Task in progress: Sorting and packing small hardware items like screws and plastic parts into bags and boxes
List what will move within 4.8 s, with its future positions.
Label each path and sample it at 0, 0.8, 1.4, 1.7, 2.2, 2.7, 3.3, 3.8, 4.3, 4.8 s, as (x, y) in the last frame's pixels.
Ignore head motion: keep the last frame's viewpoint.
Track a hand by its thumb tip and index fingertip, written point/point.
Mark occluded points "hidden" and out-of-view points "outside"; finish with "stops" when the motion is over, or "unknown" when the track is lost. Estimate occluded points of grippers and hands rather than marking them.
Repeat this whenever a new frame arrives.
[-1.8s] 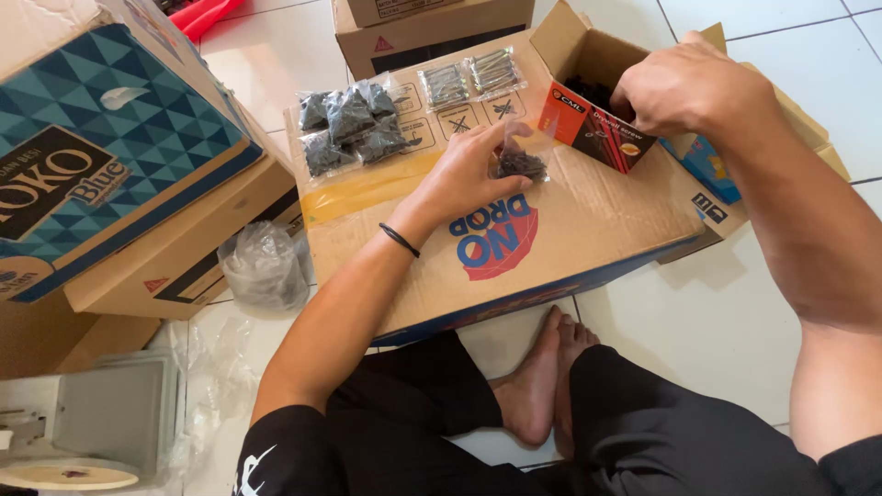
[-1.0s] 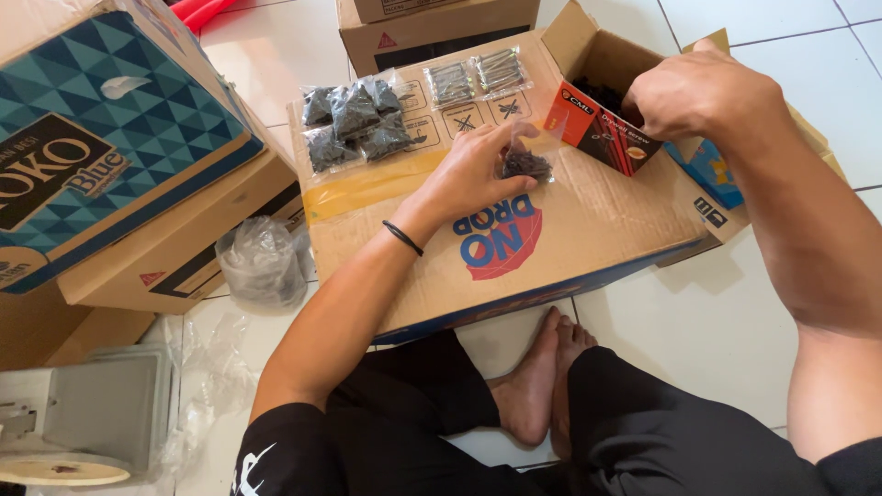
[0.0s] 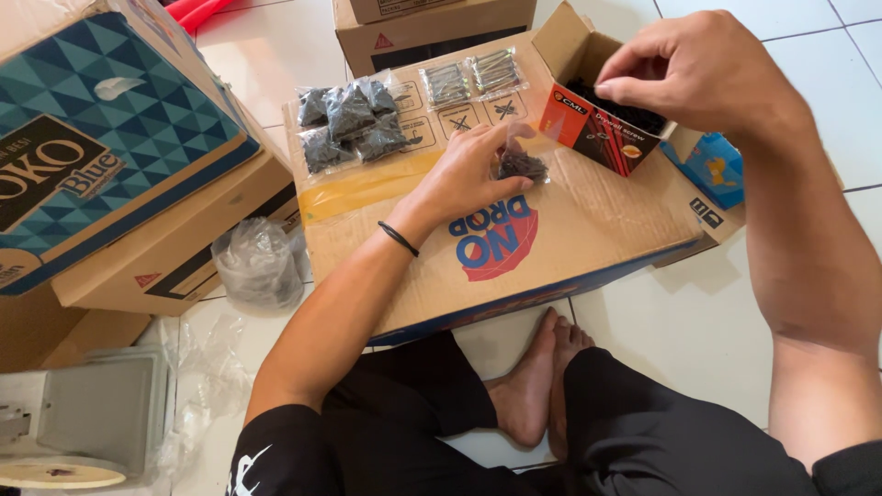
pinch of black screws: hidden hidden hidden hidden hidden hidden hidden (618, 63) (627, 68) (567, 71)
left hand: (528, 185)/(529, 138) (531, 181)/(530, 140) (531, 183)/(522, 157) stops
right hand: (609, 90)/(606, 88) (627, 90)/(619, 78) (649, 121)/(641, 129) (646, 116)/(639, 125) (655, 108)/(616, 111) (655, 109)/(632, 126) (630, 102)/(635, 93) (627, 69)/(626, 63) (632, 71)/(633, 64) (575, 74)/(580, 66)

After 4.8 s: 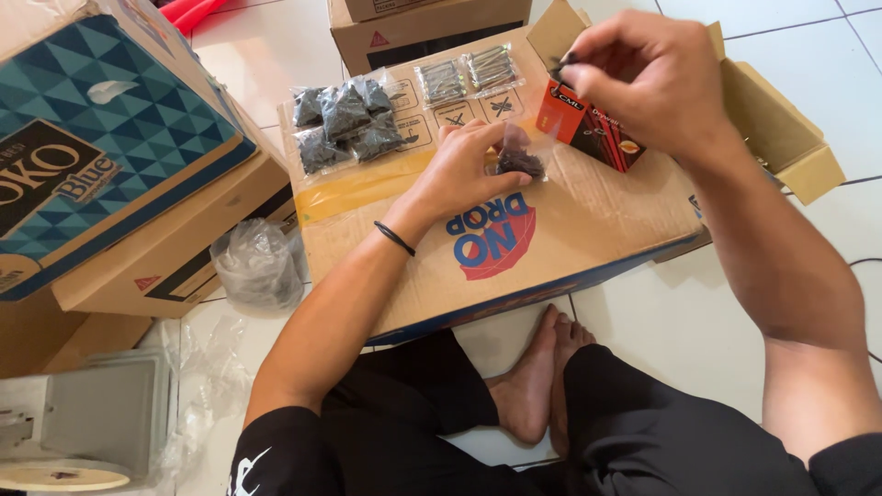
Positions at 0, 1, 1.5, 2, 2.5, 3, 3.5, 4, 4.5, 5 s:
pinch of black screws: (562, 66) (540, 123) hidden hidden hidden hidden hidden hidden hidden hidden
right hand: (570, 69)/(575, 61) (551, 120)/(549, 121) (543, 153)/(563, 140) (639, 61)/(627, 55) (644, 106)/(617, 96) (640, 99)/(610, 91) (639, 104)/(606, 93) (634, 118)/(623, 122) (631, 117)/(603, 111) (638, 110)/(605, 107)

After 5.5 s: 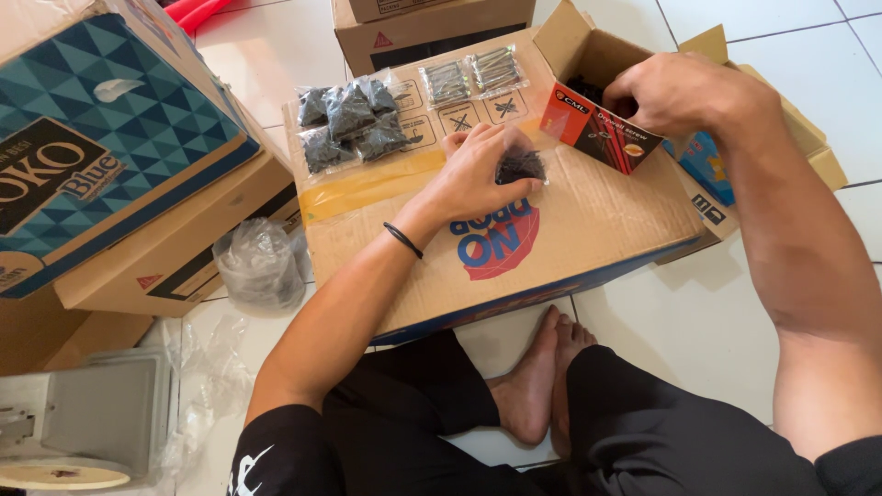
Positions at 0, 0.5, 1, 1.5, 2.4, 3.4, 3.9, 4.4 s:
left hand: (535, 185)/(518, 164) (536, 186)/(519, 166) (536, 187)/(520, 164) (536, 186)/(520, 166) (538, 182)/(520, 169) (538, 183)/(524, 165) (542, 181)/(527, 159) (525, 201)/(531, 156)
right hand: (642, 113)/(609, 107) (630, 121)/(620, 122) (632, 121)/(609, 110) (626, 122)/(624, 124) (595, 80)/(596, 76) (537, 172)/(547, 156) (624, 77)/(617, 72) (623, 111)/(598, 100)

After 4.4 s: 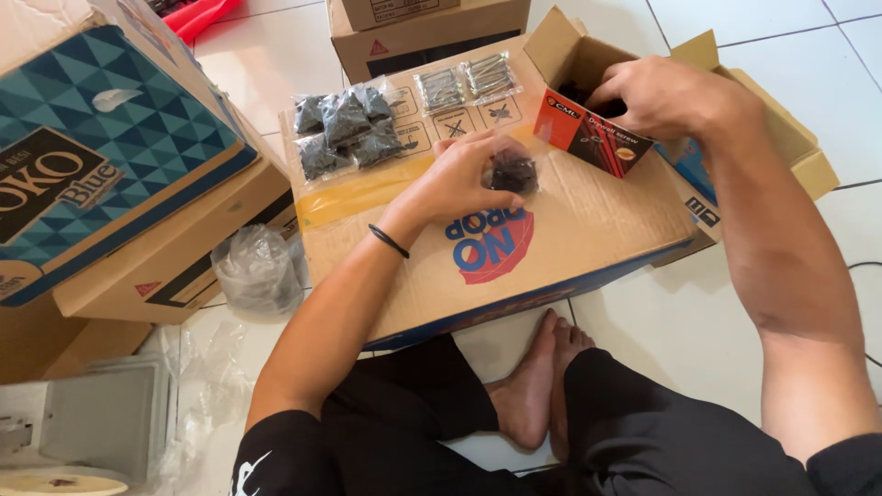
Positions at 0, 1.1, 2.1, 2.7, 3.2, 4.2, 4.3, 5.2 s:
left hand: (520, 205)/(526, 160) (520, 200)/(522, 161) (525, 191)/(522, 160) (530, 198)/(521, 169) (531, 198)/(520, 172) (530, 197)/(522, 171) (529, 199)/(523, 169) (513, 178)/(516, 168)
right hand: (615, 115)/(591, 105) (613, 118)/(585, 107) (619, 122)/(583, 101) (613, 124)/(598, 122) (615, 117)/(609, 115) (547, 121)/(550, 113) (546, 134)/(541, 124) (574, 91)/(574, 80)

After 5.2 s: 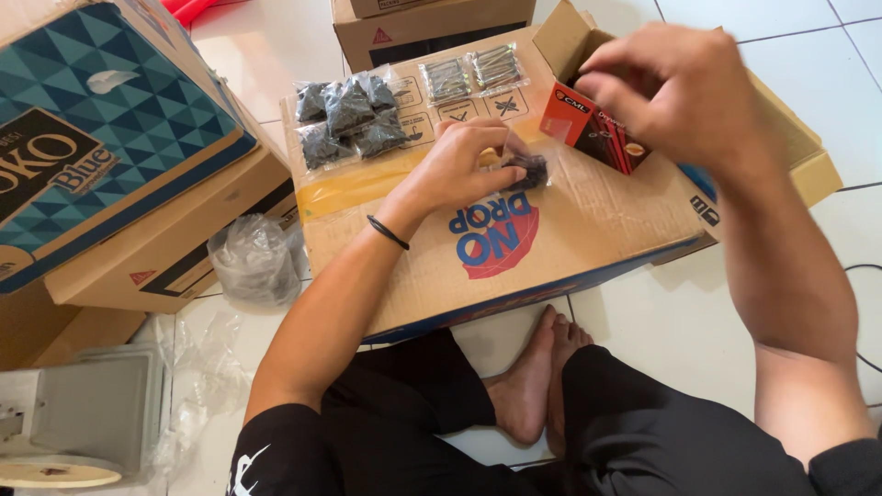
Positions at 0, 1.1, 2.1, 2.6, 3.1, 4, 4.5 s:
left hand: (520, 171)/(523, 161) (516, 188)/(536, 153) (544, 174)/(538, 152) (552, 172)/(538, 156) (550, 173)/(544, 160) (539, 179)/(538, 123) (536, 175)/(537, 112)
right hand: (586, 82)/(587, 71) (636, 103)/(591, 95) (633, 108)/(604, 106) (632, 100)/(596, 82) (626, 105)/(590, 85) (618, 108)/(594, 102) (586, 115)/(566, 114)

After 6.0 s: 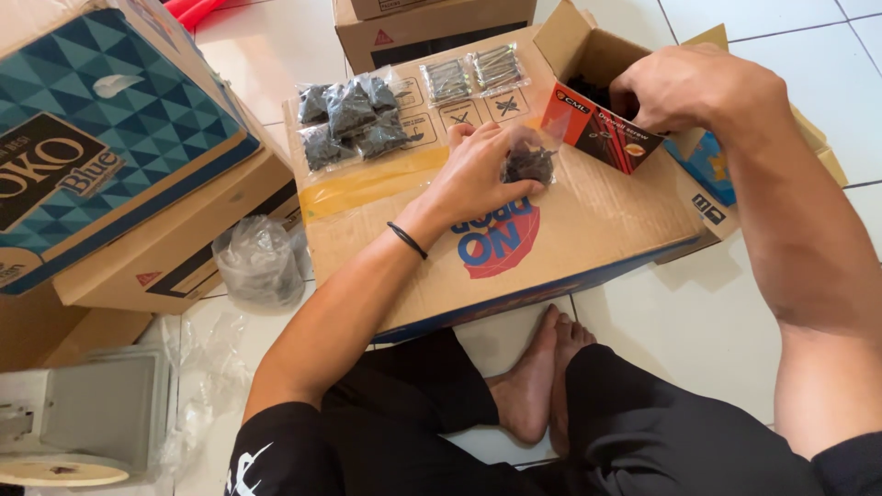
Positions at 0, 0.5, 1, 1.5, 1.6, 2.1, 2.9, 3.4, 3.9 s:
right hand: (648, 116)/(637, 121) (640, 115)/(640, 125) (660, 107)/(629, 113) (654, 110)/(628, 117) (657, 106)/(618, 100) (662, 105)/(637, 120) (610, 72)/(615, 59) (548, 119)/(552, 100) (638, 79)/(631, 78)

